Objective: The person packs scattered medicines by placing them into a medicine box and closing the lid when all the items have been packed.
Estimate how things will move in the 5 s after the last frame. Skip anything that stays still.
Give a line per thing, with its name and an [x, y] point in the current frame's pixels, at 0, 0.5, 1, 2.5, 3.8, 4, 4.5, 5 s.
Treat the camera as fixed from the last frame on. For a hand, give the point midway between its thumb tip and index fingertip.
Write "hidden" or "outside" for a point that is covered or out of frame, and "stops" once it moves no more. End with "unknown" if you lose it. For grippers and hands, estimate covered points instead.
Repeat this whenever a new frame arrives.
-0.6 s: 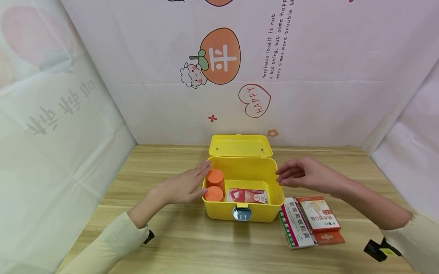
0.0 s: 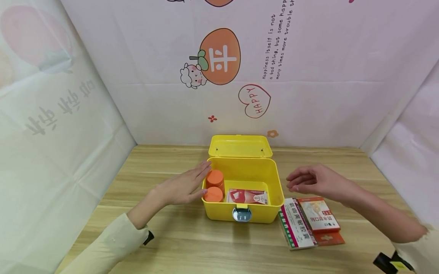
right hand: [294, 185] [303, 192] [309, 196] [329, 203] [321, 208] [320, 207] [324, 201] unknown

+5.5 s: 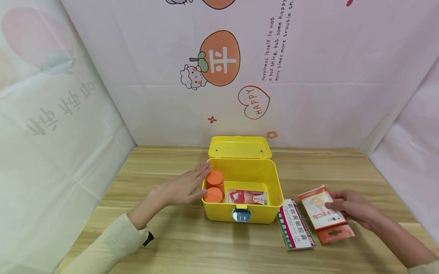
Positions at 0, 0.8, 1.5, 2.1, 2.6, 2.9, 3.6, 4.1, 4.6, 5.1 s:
orange and white bandage box: [325, 212] [326, 210] hidden hidden [319, 203] [316, 201] [308, 199] [304, 197] [296, 193] [291, 190]

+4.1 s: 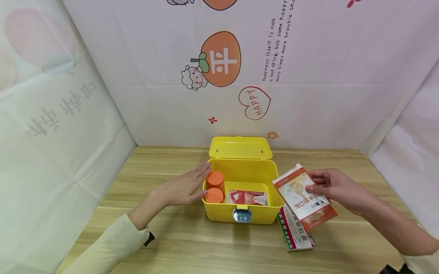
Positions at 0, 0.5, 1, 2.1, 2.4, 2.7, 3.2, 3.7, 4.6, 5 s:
orange and white bandage box: [305, 197] [297, 193] [292, 190] [280, 186] [276, 184] [275, 182] [271, 178] [266, 176] [259, 179] [256, 181]
right hand: [306, 184] [299, 180] [294, 176] [281, 172] [278, 170] [276, 169] [271, 166] [267, 165] [261, 170] [258, 171]

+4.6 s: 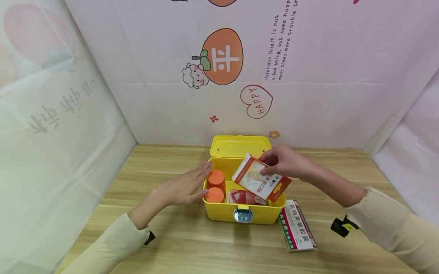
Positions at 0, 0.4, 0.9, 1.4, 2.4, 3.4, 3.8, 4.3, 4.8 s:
orange and white bandage box: [261, 179] [258, 181] [254, 185] [253, 190] [251, 195] stops
right hand: [262, 170] [259, 171] [253, 175] [251, 182] [248, 190] [250, 185] [255, 178] [264, 179] [275, 183]

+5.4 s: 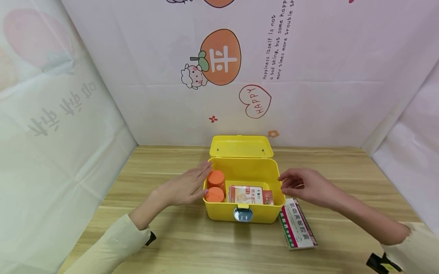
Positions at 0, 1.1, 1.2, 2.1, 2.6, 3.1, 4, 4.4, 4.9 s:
green, white and magenta capsule box: [298, 224] [298, 224] [298, 224] [298, 223] [298, 223] [301, 222] [301, 219] [302, 218] [305, 217]
right hand: [284, 188] [296, 202] [297, 203] [298, 209] [292, 208] [295, 207] [301, 206] stops

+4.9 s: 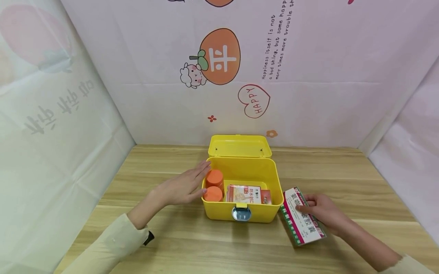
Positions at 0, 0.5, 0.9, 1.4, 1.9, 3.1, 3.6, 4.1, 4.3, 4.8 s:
green, white and magenta capsule box: [303, 217] [304, 216] [306, 214] [309, 211] [311, 209] [310, 200] [306, 199] [303, 197] [301, 195] [296, 194]
right hand: [301, 206] [303, 206] [304, 204] [309, 201] [311, 198] [310, 189] [306, 185] [302, 182] [300, 181] [296, 182]

